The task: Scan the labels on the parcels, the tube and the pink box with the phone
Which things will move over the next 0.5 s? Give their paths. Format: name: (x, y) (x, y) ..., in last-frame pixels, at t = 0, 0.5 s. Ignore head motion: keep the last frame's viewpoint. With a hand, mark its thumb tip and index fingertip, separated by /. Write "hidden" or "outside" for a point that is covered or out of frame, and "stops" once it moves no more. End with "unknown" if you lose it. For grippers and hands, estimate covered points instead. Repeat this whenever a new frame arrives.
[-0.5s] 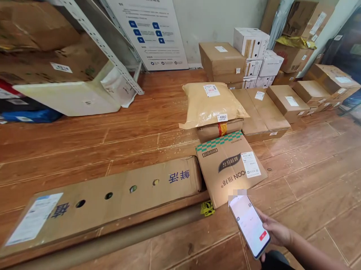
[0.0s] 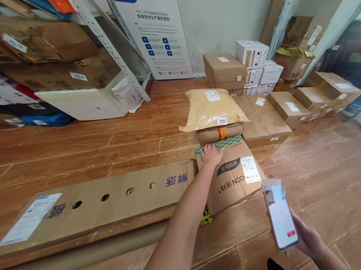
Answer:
smartphone: (280, 216) (286, 225)
cardboard box with green checkered edge: (231, 173) (236, 188)
left hand: (222, 149)/(215, 144) (234, 166)/(229, 157)
right hand: (296, 221)/(272, 203) (303, 227)/(276, 209)

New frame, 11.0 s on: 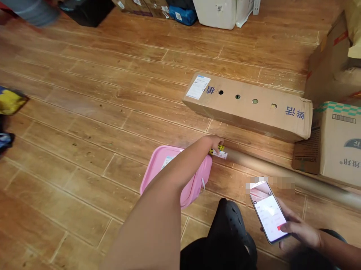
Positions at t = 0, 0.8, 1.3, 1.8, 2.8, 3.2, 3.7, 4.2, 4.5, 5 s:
smartphone: (269, 211) (240, 205) (235, 191) (237, 190) (239, 186) (240, 187) (235, 200) stops
long cardboard tube with yellow taped ends: (293, 178) (294, 177) (295, 176) (295, 177) (295, 177) (297, 177) (297, 177) (295, 177) (266, 196) (266, 196)
right hand: (279, 229)/(263, 194) (244, 224)/(238, 194) (235, 210)/(236, 179) (237, 208)/(238, 178) (239, 208)/(242, 174) (239, 208)/(242, 176) (236, 223)/(236, 186) (236, 221)/(238, 184) (238, 221)/(236, 187) (240, 215)/(235, 186)

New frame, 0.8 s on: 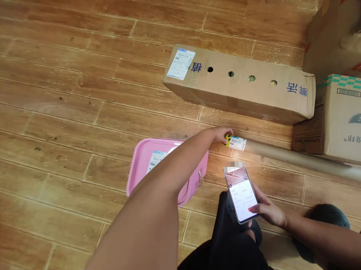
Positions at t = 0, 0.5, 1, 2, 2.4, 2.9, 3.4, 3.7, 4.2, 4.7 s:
smartphone: (242, 194) (236, 180) (238, 179) (240, 175) (241, 176) (236, 190) (237, 188) (236, 189) (238, 188) (254, 183)
pink plastic box: (164, 169) (164, 169) (164, 169) (164, 169) (164, 169) (164, 169) (164, 169) (164, 169) (172, 172) (169, 173)
long cardboard tube with yellow taped ends: (298, 160) (299, 159) (299, 160) (299, 160) (301, 160) (302, 160) (301, 159) (272, 182) stops
right hand: (249, 213)/(239, 182) (239, 201)/(236, 168) (240, 198)/(238, 166) (242, 198)/(242, 162) (242, 198)/(242, 164) (241, 214)/(236, 175) (241, 211)/(238, 172) (242, 211)/(237, 176) (244, 205)/(235, 176) (262, 197)/(251, 168)

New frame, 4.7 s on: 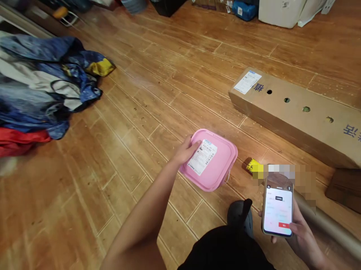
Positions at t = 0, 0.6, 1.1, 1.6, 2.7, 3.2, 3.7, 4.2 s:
smartphone: (278, 204) (257, 209) (224, 222) (223, 220) (223, 219) (223, 217) (222, 218) (225, 218)
pink plastic box: (208, 160) (217, 163) (224, 166) stops
right hand: (285, 220)/(277, 189) (270, 212)/(252, 184) (235, 212)/(221, 194) (232, 207)/(222, 189) (226, 258)/(219, 195) (228, 261)/(221, 194) (229, 261)/(220, 194) (230, 262)/(223, 192)

